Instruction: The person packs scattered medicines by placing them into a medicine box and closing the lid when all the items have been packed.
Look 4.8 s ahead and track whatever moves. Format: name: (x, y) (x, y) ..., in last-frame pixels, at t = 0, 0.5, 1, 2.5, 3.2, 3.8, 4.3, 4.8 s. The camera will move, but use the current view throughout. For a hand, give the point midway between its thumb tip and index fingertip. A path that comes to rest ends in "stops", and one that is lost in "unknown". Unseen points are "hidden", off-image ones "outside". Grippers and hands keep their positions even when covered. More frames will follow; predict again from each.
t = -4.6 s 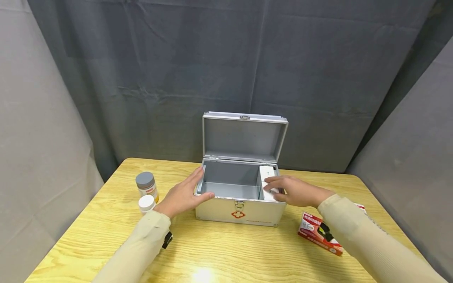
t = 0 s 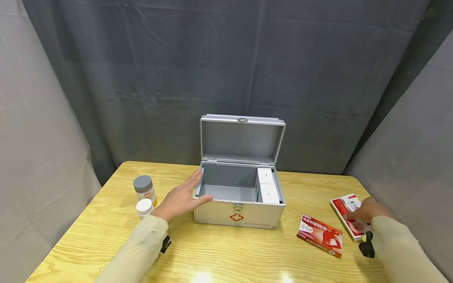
white and red medicine carton: (350, 215) (353, 212) (352, 212) (351, 212) (351, 213) (347, 210) (341, 200) (327, 190)
right hand: (357, 213) (361, 204) (358, 203) (354, 203) (354, 203) (352, 201) (345, 192) (333, 185)

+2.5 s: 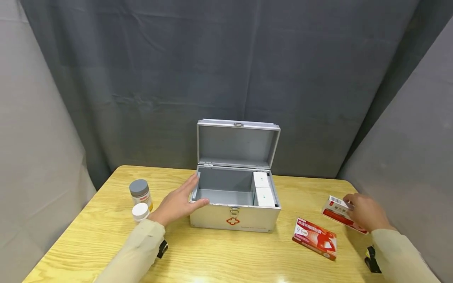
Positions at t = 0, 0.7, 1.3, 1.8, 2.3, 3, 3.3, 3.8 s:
white and red medicine carton: (345, 215) (344, 215) (341, 213) (334, 202) (321, 193) (306, 183) (297, 178) hidden
right hand: (348, 205) (347, 205) (346, 203) (338, 195) (327, 188) (314, 179) (305, 174) unknown

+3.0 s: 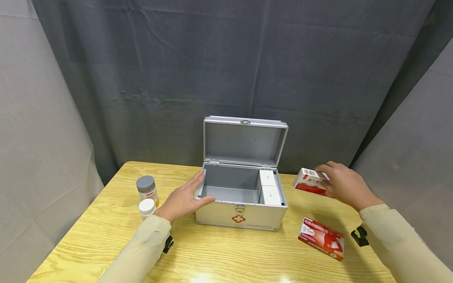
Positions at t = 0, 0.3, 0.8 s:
white and red medicine carton: (314, 182) (304, 177) hidden
right hand: (321, 178) (313, 174) unknown

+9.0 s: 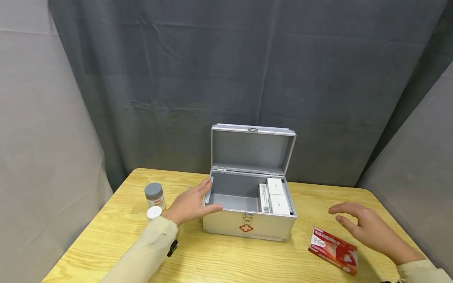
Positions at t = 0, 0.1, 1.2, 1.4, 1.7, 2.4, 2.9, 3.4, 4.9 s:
right hand: (334, 215) (333, 217) (333, 229) (331, 232) (329, 233) (329, 240) (331, 245) (331, 241) (333, 239)

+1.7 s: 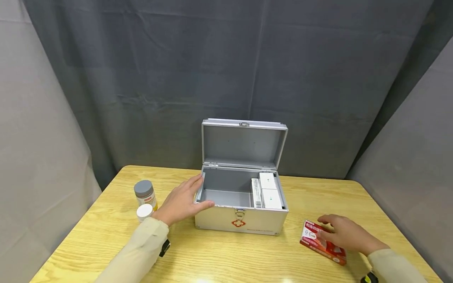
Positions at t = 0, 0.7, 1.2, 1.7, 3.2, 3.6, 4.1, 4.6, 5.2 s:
right hand: (320, 226) (320, 232) (321, 238) (321, 233) (324, 231) (328, 229) (329, 227) (330, 231) (330, 232)

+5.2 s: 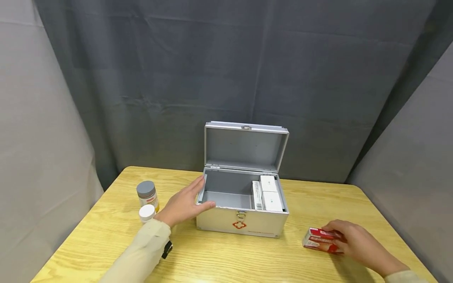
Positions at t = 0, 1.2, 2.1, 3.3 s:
red medicine carton with figure picture: (324, 241) (324, 234) (322, 224) hidden
right hand: (329, 235) (329, 227) (328, 217) unknown

